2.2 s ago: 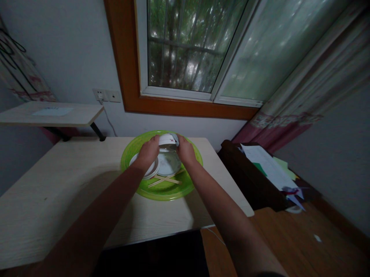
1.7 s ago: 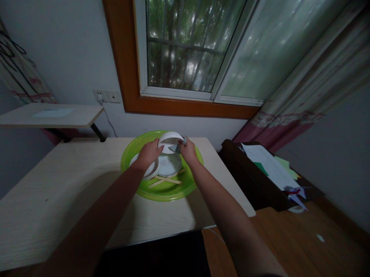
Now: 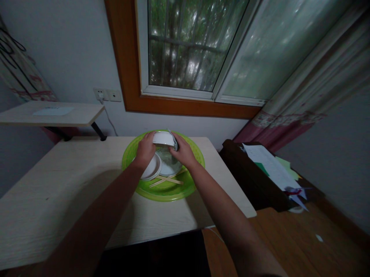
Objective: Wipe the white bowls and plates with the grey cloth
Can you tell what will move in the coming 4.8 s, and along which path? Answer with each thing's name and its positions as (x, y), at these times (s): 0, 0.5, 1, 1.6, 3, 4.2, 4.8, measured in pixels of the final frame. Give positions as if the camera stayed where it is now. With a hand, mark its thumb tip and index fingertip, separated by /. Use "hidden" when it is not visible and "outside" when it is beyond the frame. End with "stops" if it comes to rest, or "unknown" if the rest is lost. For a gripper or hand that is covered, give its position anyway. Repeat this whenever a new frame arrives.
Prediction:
left hand: (150, 143)/(157, 132) (152, 144)/(160, 133) (158, 141)/(160, 137) (151, 143)/(156, 136) stops
right hand: (170, 148)/(170, 133) (176, 148)/(172, 137) (175, 145)/(172, 140) (170, 149)/(166, 133) (165, 148)/(160, 138) (171, 143)/(165, 135) (175, 140)/(172, 134)

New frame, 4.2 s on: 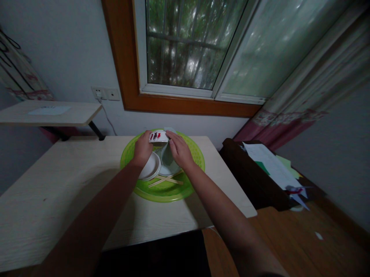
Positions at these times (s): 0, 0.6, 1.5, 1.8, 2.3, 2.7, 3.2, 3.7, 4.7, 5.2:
right hand: (171, 142)/(164, 134) (175, 139)/(171, 133) (168, 147)/(168, 133) (168, 147)/(167, 134) (169, 147)/(168, 134) (164, 150)/(159, 137) (171, 141)/(169, 133) (170, 142)/(166, 133) (165, 148)/(159, 139) (166, 146)/(160, 139)

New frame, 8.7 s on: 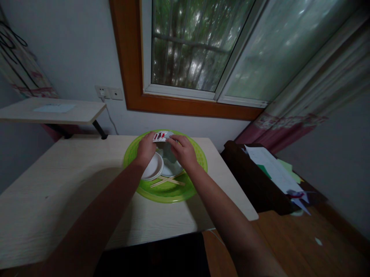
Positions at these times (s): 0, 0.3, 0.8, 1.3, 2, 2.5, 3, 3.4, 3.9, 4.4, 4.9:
right hand: (172, 145)/(164, 139) (172, 146)/(165, 140) (172, 146)/(166, 140) (172, 146)/(166, 139) (173, 145)/(166, 139) (173, 145)/(166, 138) (173, 145)/(166, 139) (173, 145)/(168, 134) (172, 145)/(170, 134) (169, 147)/(164, 136) (164, 151)/(160, 137)

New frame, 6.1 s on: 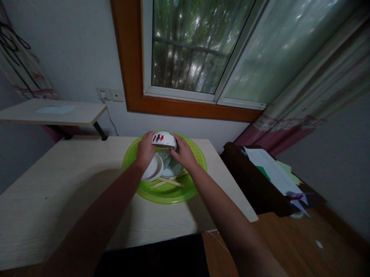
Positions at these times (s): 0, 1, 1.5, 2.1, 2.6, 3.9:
white bowl with red and black pattern: (164, 139) (171, 141) (162, 139) (170, 141) (170, 142) (172, 140)
left hand: (151, 144)/(157, 135) (158, 146)/(164, 137) (153, 145)/(158, 136) (156, 145)/(163, 135) (160, 147)/(163, 136) (161, 144)/(164, 136)
right hand: (171, 149)/(171, 134) (181, 146)/(175, 137) (170, 150)/(161, 138) (178, 147)/(174, 138) (179, 147)/(174, 138) (180, 144)/(176, 139)

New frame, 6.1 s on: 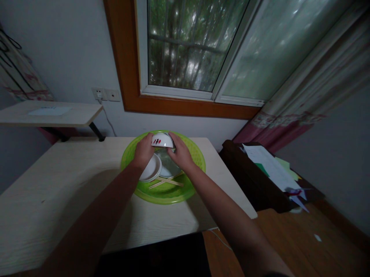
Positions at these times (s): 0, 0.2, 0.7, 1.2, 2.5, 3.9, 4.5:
white bowl with red and black pattern: (162, 141) (160, 141) (163, 141) (170, 140) (161, 139) (166, 152) (163, 152)
left hand: (150, 144)/(155, 138) (153, 143)/(157, 139) (150, 143)/(155, 135) (157, 145)/(162, 136) (149, 143)/(154, 134) (159, 145)/(162, 140) (158, 141)/(161, 140)
right hand: (168, 149)/(167, 133) (162, 153)/(156, 139) (172, 149)/(170, 134) (180, 146)/(175, 134) (166, 149)/(168, 133) unknown

